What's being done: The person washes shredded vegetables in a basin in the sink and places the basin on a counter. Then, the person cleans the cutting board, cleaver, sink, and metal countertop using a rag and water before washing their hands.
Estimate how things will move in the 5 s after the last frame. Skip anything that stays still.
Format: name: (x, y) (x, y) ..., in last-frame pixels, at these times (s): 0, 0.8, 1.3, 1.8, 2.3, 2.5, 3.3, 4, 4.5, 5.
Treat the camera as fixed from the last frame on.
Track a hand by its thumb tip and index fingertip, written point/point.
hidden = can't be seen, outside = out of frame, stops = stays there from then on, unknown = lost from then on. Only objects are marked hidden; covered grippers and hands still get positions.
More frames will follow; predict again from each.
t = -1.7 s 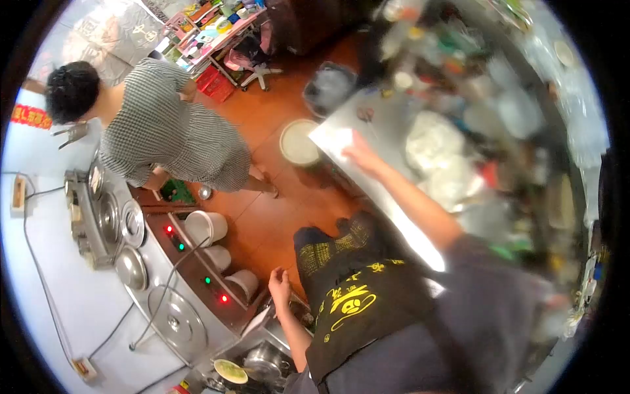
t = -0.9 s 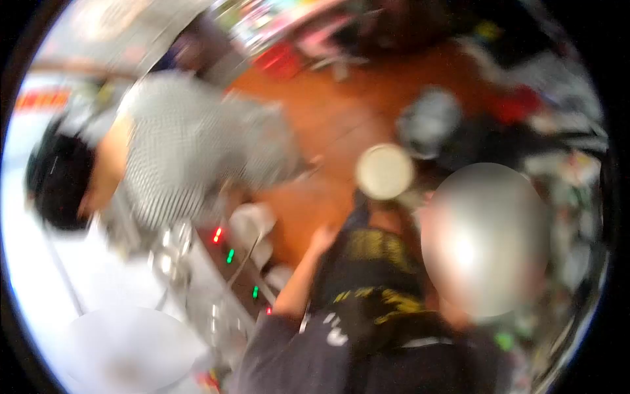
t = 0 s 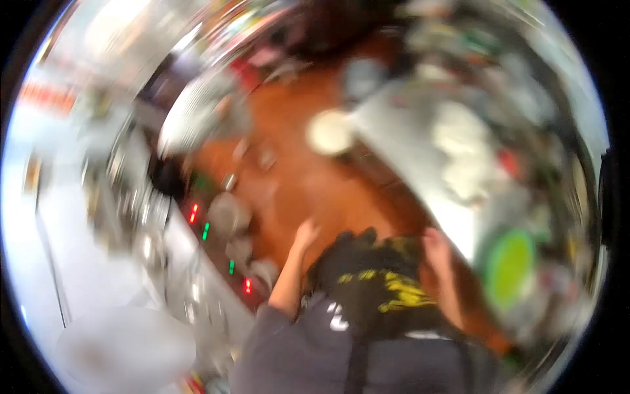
left hand: (320, 227)/(315, 224) (480, 352)/(481, 347) (515, 359)/(516, 356) (543, 351)/(545, 345) (564, 321)/(563, 319) (573, 314)/(573, 313) unknown
right hand: (428, 239)/(430, 231) (440, 383)/(439, 383) (477, 384)/(475, 383) (519, 347)/(518, 344) (547, 313)/(546, 310) (557, 320)/(556, 319) (566, 324)/(564, 324) (583, 301)/(582, 301) unknown

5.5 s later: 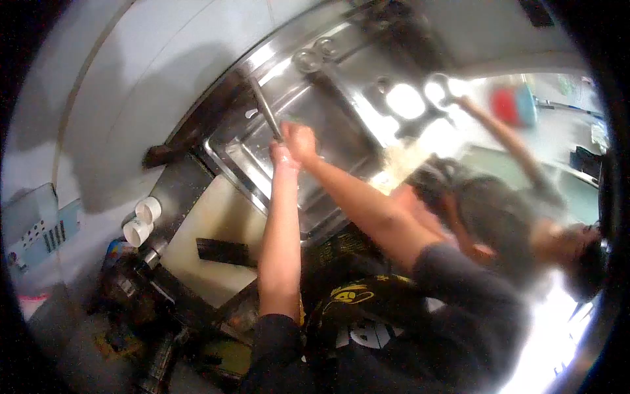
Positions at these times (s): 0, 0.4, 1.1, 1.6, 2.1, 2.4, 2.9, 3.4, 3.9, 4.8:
dark-bladed cleaver: (226, 252) (226, 252) (226, 252) (226, 252) (226, 252) (232, 247) (272, 199) (296, 138) (284, 134) (286, 134)
curved steel faucet with lever: (264, 106) (264, 106) (264, 106) (256, 94) (261, 87) (261, 87) (261, 87) (267, 91) (273, 83) (273, 83)
left hand: (274, 130)/(287, 127) (290, 138)/(289, 134) (268, 132)/(280, 125) (268, 108)/(259, 114) (237, 230)/(230, 232) (266, 254)/(261, 263) (295, 223)/(298, 223) (272, 101)/(260, 100) (241, 129)/(247, 133) (254, 165)/(257, 163)
right hand: (279, 130)/(283, 129) (288, 122)/(281, 134) (276, 139)/(276, 134) (301, 139)/(292, 147) (320, 170)/(318, 159) (303, 203)/(303, 195) (283, 224)/(292, 228) (318, 167)/(322, 166) (304, 155)/(307, 160) (316, 140)/(313, 135)

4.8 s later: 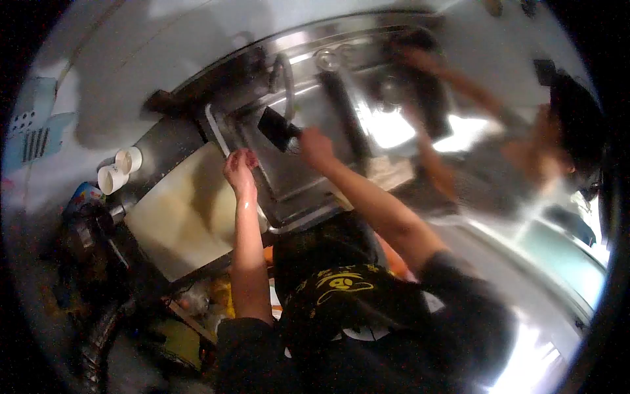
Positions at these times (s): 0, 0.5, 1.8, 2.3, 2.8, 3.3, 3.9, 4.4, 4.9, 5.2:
dark-bladed cleaver: (280, 129) (274, 137) (356, 101) (499, 48) (457, 16) (427, 16) (437, 11) stops
curved steel faucet with lever: (285, 77) (285, 77) (289, 81) (301, 77) stops
left hand: (241, 151)/(244, 151) (257, 148)/(257, 148) (281, 105)/(273, 101) (279, 196)/(276, 197) (278, 212)/(275, 214) (294, 220)/(291, 221) (303, 219)/(300, 219) (312, 215)/(307, 216) (305, 224)/(301, 224) (303, 224)/(300, 224)
right hand: (306, 143)/(304, 137) (297, 149)/(300, 141) (358, 133)/(365, 126) (502, 41)/(503, 51) (464, 2)/(471, 14) (437, 7)/(442, 17) (450, 3)/(448, 8) (399, 67)/(395, 64) (391, 65)/(390, 67) (396, 65)/(390, 67)

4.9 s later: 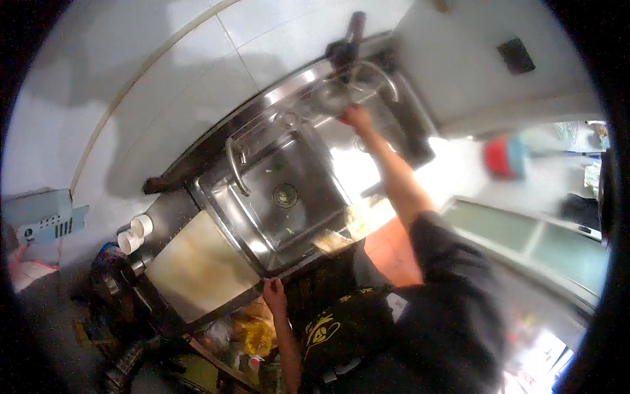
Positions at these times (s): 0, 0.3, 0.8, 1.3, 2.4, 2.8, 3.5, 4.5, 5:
white plastic cutting board: (201, 268) (201, 268) (201, 268) (201, 268) (225, 246) (225, 245) (222, 268) (251, 232) (254, 228)
small steel bowl: (332, 98) (316, 108) (271, 135) (271, 132) hidden hidden (270, 135) stops
small beige rag: (333, 241) (333, 241) (333, 241) (333, 241) hidden hidden (320, 266) (269, 205) (234, 172)
left hand: (278, 280)/(276, 279) (279, 279)/(278, 279) (276, 285)/(275, 285) (277, 285)/(276, 284) (177, 282)/(167, 283) (173, 287)/(169, 287) (152, 296)/(157, 296) (193, 264)/(199, 268) (200, 262)/(204, 263)
right hand: (342, 108)/(343, 110) (331, 114)/(329, 116) (284, 139)/(283, 139) (285, 150)/(287, 138) (344, 260)/(345, 259) (311, 280)/(313, 280) (316, 281)/(320, 270) (267, 219)/(273, 208) (226, 183)/(224, 168)

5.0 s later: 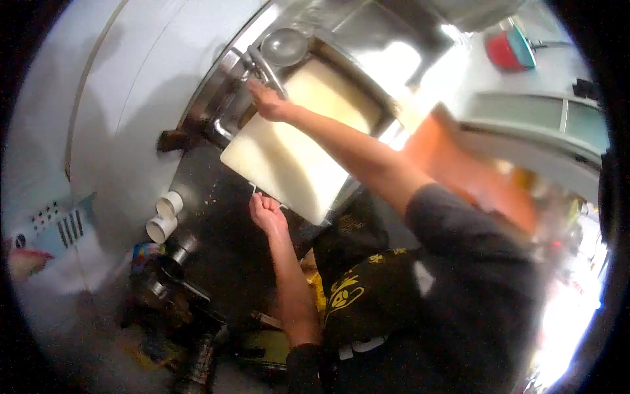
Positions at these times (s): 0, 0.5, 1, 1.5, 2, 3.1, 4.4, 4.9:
white plastic cutting board: (300, 140) (302, 125) (307, 129) (303, 130) (301, 133) (296, 144) (287, 147) (303, 142)
small beige rag: (258, 94) (299, 108) (239, 134) (276, 130) (301, 111) (345, 110) hidden (216, 123)
curved steel faucet with lever: (263, 68) (275, 53) stops
left hand: (254, 194)/(259, 194) (252, 162)/(258, 161) (250, 187)/(262, 186) (251, 184)/(260, 182) (248, 180)/(257, 180) (242, 198)/(251, 206) (263, 200)/(259, 193) (270, 201)/(266, 200)
right hand: (255, 100)/(248, 85) (312, 87)/(297, 93) (255, 149)/(241, 138) (292, 143)/(283, 130) (314, 115)/(311, 113) (349, 110)/(351, 107) (332, 118)/(326, 118) (221, 138)/(216, 134)

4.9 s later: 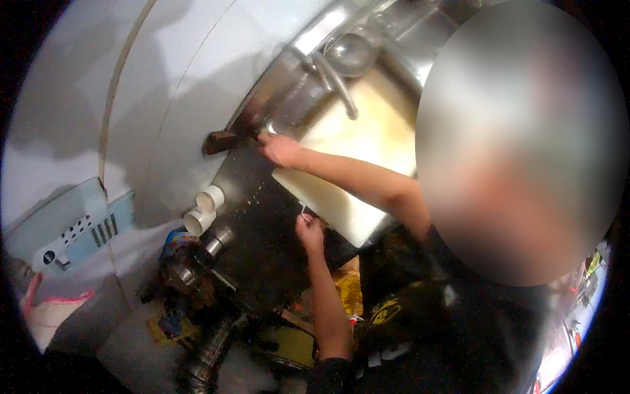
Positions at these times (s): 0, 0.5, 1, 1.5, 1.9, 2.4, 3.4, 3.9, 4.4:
white plastic cutting board: (352, 158) (348, 165) (349, 161) (348, 152) (365, 145) stops
small beige rag: (264, 136) (319, 112) (293, 118) (350, 117) (350, 134) (379, 127) (408, 129) (360, 131) (361, 123)
curved steel faucet with lever: (333, 79) (333, 79) (333, 79) (333, 79) (333, 79) (333, 79) (297, 85) (314, 82) (309, 87)
left hand: (313, 221)/(310, 219) (314, 226)/(311, 227) (313, 226)/(310, 226) (313, 225)/(309, 218) (329, 130)/(343, 125) (367, 95)/(371, 99) (320, 91)/(322, 90) (344, 93)/(353, 105) (333, 81)/(315, 86)
right hand: (269, 156)/(263, 151) (315, 114)/(315, 110) (300, 125)/(301, 119) (355, 113)/(349, 111) (363, 119)/(353, 126) (379, 112)/(370, 110) (406, 126)/(406, 129) (362, 110)/(349, 113) (363, 102)/(351, 110)

